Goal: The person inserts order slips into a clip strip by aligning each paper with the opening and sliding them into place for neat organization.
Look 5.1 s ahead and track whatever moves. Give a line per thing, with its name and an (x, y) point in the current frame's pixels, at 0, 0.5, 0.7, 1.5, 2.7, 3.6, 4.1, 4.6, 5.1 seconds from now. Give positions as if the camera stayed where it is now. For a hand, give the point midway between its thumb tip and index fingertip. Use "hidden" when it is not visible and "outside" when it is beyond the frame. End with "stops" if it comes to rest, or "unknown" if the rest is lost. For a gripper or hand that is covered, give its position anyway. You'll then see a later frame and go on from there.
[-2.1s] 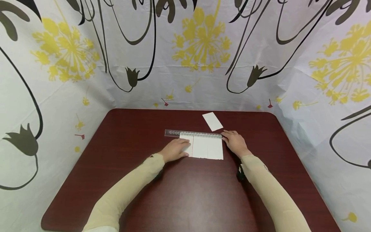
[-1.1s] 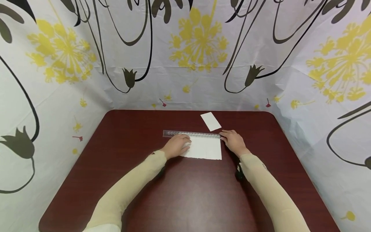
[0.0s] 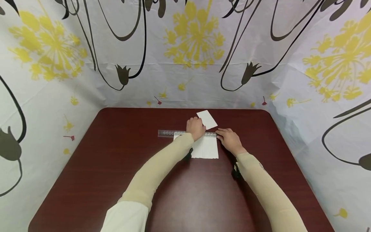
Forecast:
left hand: (206, 125) (206, 127) (206, 125) (206, 123) (203, 124) (199, 123) (199, 124) stops

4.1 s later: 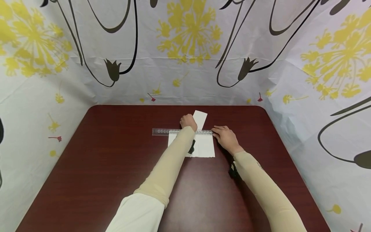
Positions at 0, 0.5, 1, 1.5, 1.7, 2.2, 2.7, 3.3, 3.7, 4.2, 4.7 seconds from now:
small white paper order slip: (199, 121) (198, 121) (200, 119) (199, 119) (199, 119) (199, 116) (201, 108) (192, 106) (177, 106) (159, 118) (147, 131)
left hand: (195, 122) (194, 121) (195, 124) (194, 123) (194, 122) (195, 118) (196, 110) (189, 111) (177, 114) (160, 119) (145, 135)

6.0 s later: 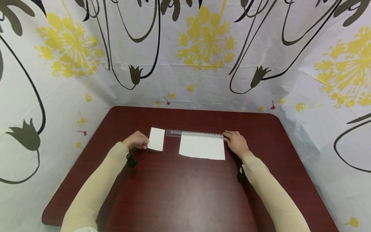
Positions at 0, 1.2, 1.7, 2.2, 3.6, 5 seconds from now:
small white paper order slip: (157, 139) (162, 140) (163, 141) (163, 142) (166, 142) hidden
left hand: (152, 143) (158, 144) (160, 144) (159, 141) (171, 146) unknown

